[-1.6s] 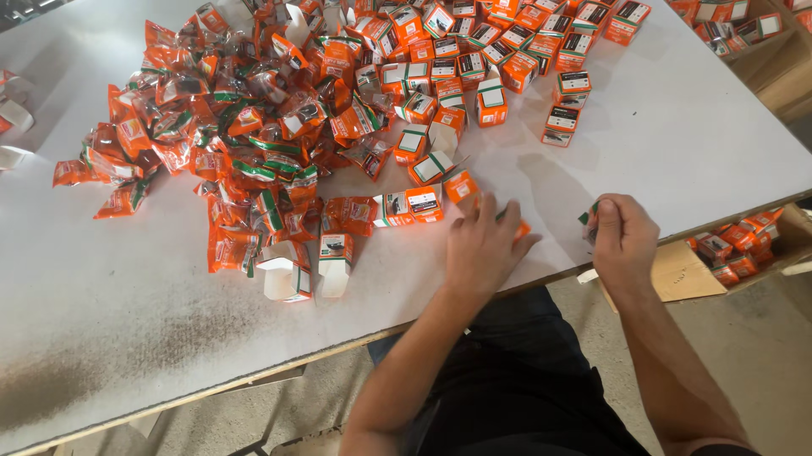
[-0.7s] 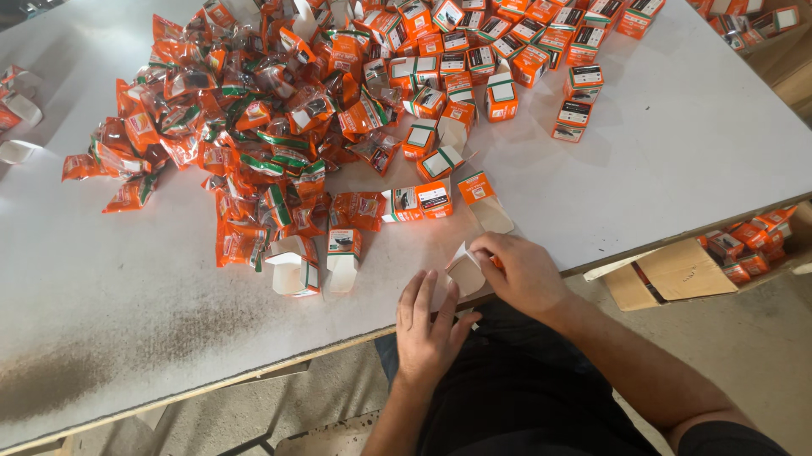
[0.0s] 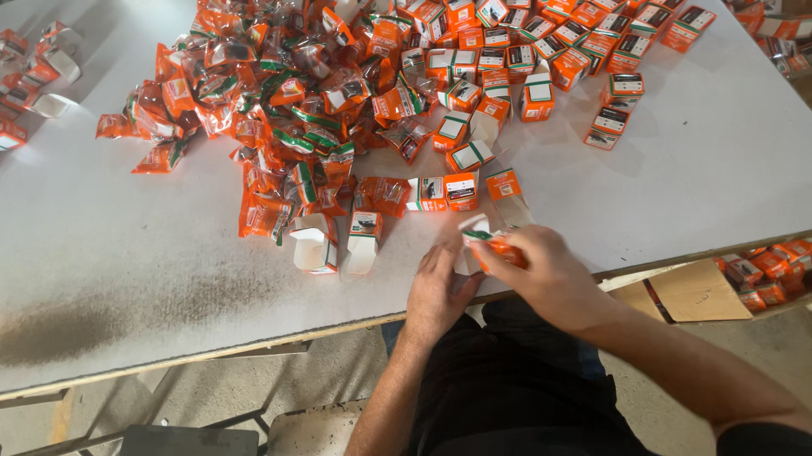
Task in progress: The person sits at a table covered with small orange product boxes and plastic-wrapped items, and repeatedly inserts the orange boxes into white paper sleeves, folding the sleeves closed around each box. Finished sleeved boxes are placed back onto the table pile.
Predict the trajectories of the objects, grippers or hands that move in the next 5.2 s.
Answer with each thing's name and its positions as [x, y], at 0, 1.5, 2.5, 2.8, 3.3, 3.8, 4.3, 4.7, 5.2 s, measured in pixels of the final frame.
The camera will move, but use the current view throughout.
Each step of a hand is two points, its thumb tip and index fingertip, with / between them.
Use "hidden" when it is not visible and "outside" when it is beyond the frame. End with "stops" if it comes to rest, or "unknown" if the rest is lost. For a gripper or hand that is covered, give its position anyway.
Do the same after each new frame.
small orange product box: [471, 251] [490, 240] [504, 233] [507, 223] [602, 139] [640, 118] stops
small orange product box: [504, 186] [504, 186] [504, 186] [504, 186] [504, 186] [504, 186] [560, 155] [552, 238] [515, 227]
orange plastic-wrapped item: [497, 248] [489, 226] hidden hidden hidden hidden hidden hidden hidden
orange plastic-wrapped item: [382, 195] [382, 195] [382, 195] [382, 195] [458, 137] [624, 165] [700, 227] [598, 237] [555, 217]
left hand: [480, 278]/[462, 235] [486, 266]/[483, 230] [503, 241]/[487, 216] [515, 226]/[507, 213] [439, 137]/[454, 111] [592, 186]/[597, 169] [567, 186]/[583, 176] [555, 261]/[543, 231] [524, 246]/[503, 220]
right hand: [506, 276]/[487, 250] [490, 256]/[484, 238] [515, 238]/[510, 214] [519, 226]/[517, 210] [624, 158]/[612, 136] [571, 219]/[589, 169] [652, 203]/[637, 214] [560, 247]/[556, 226] [525, 230]/[537, 208]

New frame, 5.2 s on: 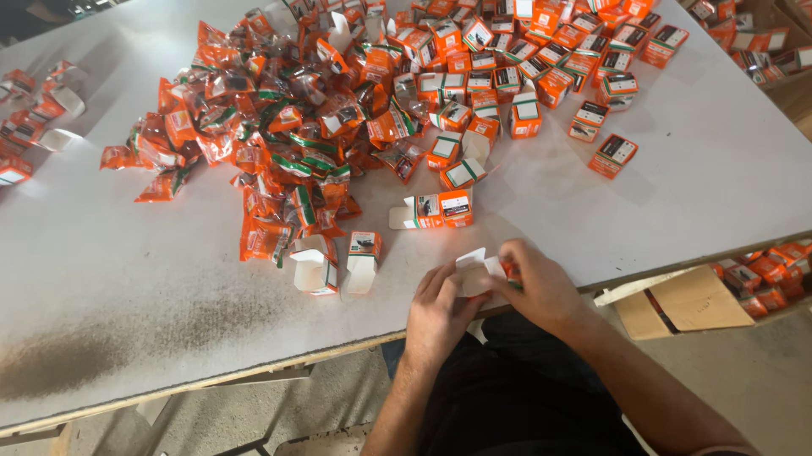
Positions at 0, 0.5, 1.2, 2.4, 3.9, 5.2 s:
small orange product box: [473, 277] [466, 266] [475, 265] [477, 265] [552, 113] [552, 113]
small orange product box: [455, 208] [455, 208] [455, 208] [455, 208] [455, 208] [456, 249]
orange plastic-wrapped item: [510, 271] [479, 257] [479, 259] [482, 264] hidden hidden
orange plastic-wrapped item: [401, 160] [401, 160] [401, 160] [401, 160] [407, 141] [509, 270]
left hand: [486, 297]/[461, 268] [483, 284]/[466, 246] [488, 280]/[469, 254] [486, 279]/[477, 259] [443, 128]/[436, 109] [490, 251]/[470, 236]
right hand: [488, 278]/[501, 253] [500, 284]/[477, 257] [488, 267]/[490, 250] [495, 272]/[486, 255] [531, 217]/[532, 196] [496, 262]/[506, 259]

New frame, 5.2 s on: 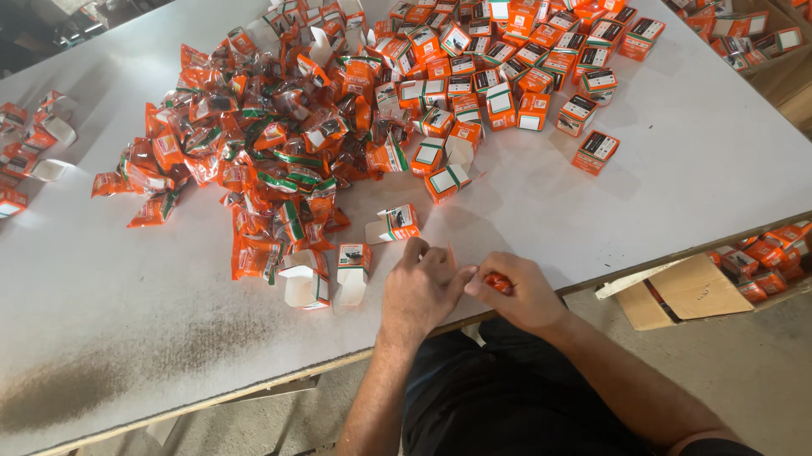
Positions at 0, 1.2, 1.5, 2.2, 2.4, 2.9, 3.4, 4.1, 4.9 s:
small orange product box: [440, 263] [470, 290] [460, 277] [454, 278] [456, 275] [457, 273] [463, 267] [449, 273] [454, 268]
orange plastic-wrapped item: [497, 282] [500, 269] [493, 259] [453, 276] [456, 275] [456, 276] [461, 266] hidden hidden
left hand: [465, 274]/[442, 259] [475, 312]/[454, 289] [462, 301]/[444, 259] [462, 294]/[435, 272] [464, 293]/[437, 272] [465, 295]/[442, 269] [458, 294]/[454, 271] [452, 293]/[441, 268] [452, 293]/[442, 270]
right hand: [473, 285]/[484, 280] [482, 274]/[491, 259] [483, 285]/[498, 245] [474, 279]/[452, 266] [475, 277]/[455, 271] [460, 288]/[457, 267] [465, 289]/[464, 250] [463, 285]/[457, 260] [456, 284]/[445, 263]

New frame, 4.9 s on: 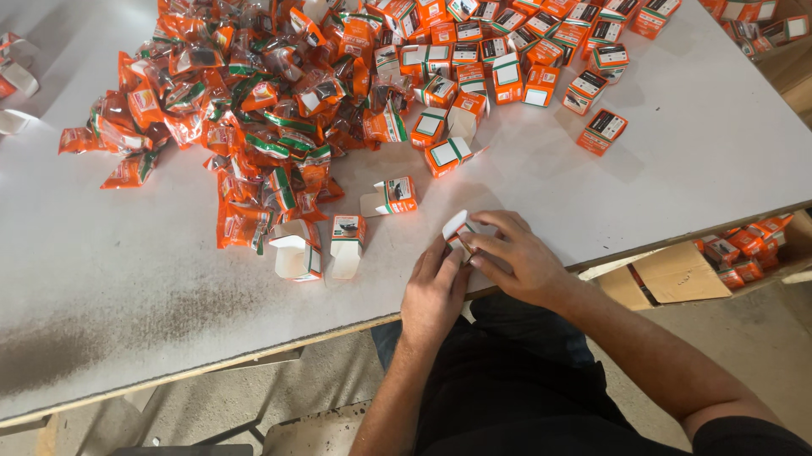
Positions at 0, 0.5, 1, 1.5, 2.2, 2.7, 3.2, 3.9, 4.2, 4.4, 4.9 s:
small orange product box: [463, 243] [468, 257] [468, 256] [544, 107] stops
small orange product box: [447, 156] [447, 156] [447, 156] [447, 156] [455, 151] [465, 249] [460, 247] [458, 249] stops
orange plastic-wrapped item: [315, 172] [315, 172] [315, 172] [311, 166] [548, 217] [496, 246] [491, 242] [494, 237] [458, 253] stops
left hand: [466, 269]/[457, 245] [463, 271]/[442, 258] [464, 277]/[464, 257] [330, 138]/[327, 143] [469, 151]/[462, 119] [480, 269]/[460, 238] [464, 267]/[437, 247] [470, 271]/[445, 226] [466, 269]/[450, 233] [471, 265]/[448, 231] [463, 274]/[435, 244]
right hand: [473, 259]/[462, 236] [481, 262]/[459, 244] [473, 276]/[468, 258] [505, 221]/[504, 194] [546, 195]/[536, 185] [470, 254]/[491, 236] [476, 237]/[483, 228] [500, 263]/[492, 238] [482, 270]/[458, 243] [476, 259]/[460, 246] [467, 267]/[461, 240]

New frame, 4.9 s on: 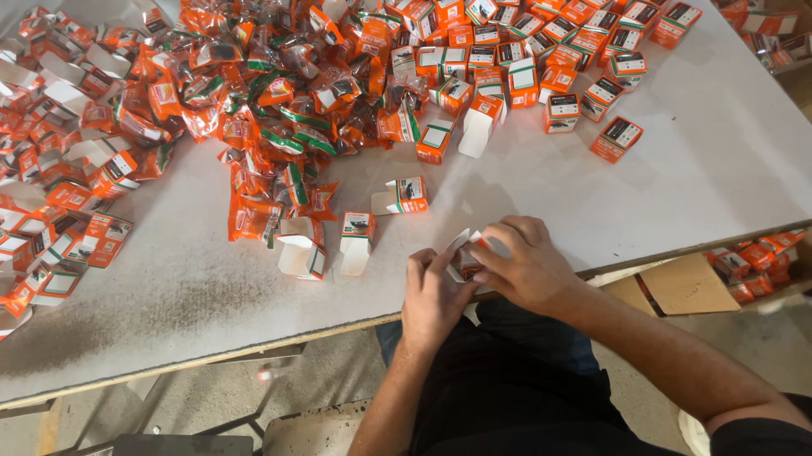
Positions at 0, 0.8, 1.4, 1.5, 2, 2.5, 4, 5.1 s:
small orange product box: [466, 260] [466, 256] [471, 265] [471, 263] [472, 254] [593, 122] stops
small orange product box: [486, 111] [486, 111] [486, 111] [486, 111] [486, 111] [486, 111] [471, 247] [469, 248]
orange plastic-wrapped item: [294, 185] [294, 185] [294, 185] [294, 185] [294, 185] [275, 173] [496, 228] [471, 250]
left hand: [474, 282]/[446, 250] [468, 281]/[465, 260] [465, 281]/[450, 272] [466, 282]/[447, 271] [460, 279]/[463, 262] [303, 146]/[300, 123] [484, 270]/[459, 248] [480, 264]/[463, 238]
right hand: [479, 276]/[474, 247] [480, 264]/[469, 245] [480, 278]/[462, 253] [477, 273]/[462, 254] [492, 268]/[476, 251] [507, 237]/[503, 214] [486, 228]/[492, 212] [493, 254]/[472, 237]

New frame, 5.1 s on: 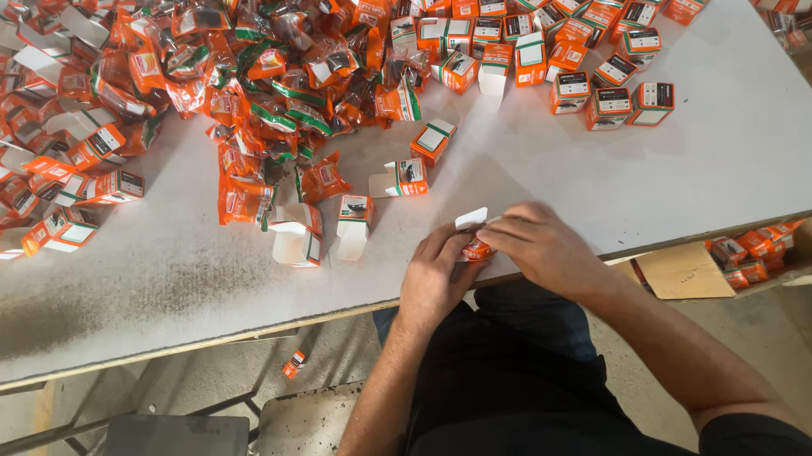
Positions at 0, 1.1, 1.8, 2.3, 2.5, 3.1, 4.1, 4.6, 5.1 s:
small orange product box: [473, 243] [477, 235] [474, 239] [538, 157] [582, 109] stops
small orange product box: [433, 141] [433, 141] [433, 141] [433, 141] [433, 141] [453, 126] [492, 243] [489, 249] [477, 235]
orange plastic-wrapped item: [322, 179] [322, 179] [322, 179] [322, 179] [337, 173] [557, 190] [536, 228] [538, 229] [544, 216]
left hand: [487, 263]/[469, 234] [483, 260]/[477, 241] [480, 261]/[463, 241] [355, 191]/[371, 160] [333, 174]/[346, 152] [471, 136]/[463, 115] [498, 263]/[474, 234] [491, 278]/[464, 250] [491, 263]/[465, 209]
right hand: [501, 252]/[479, 234] [491, 252]/[482, 234] [483, 254]/[476, 241] [546, 199]/[542, 169] [545, 200]/[547, 173] [535, 192]/[549, 151] [497, 241]/[496, 219] [498, 236]/[496, 216] [503, 225]/[513, 195]

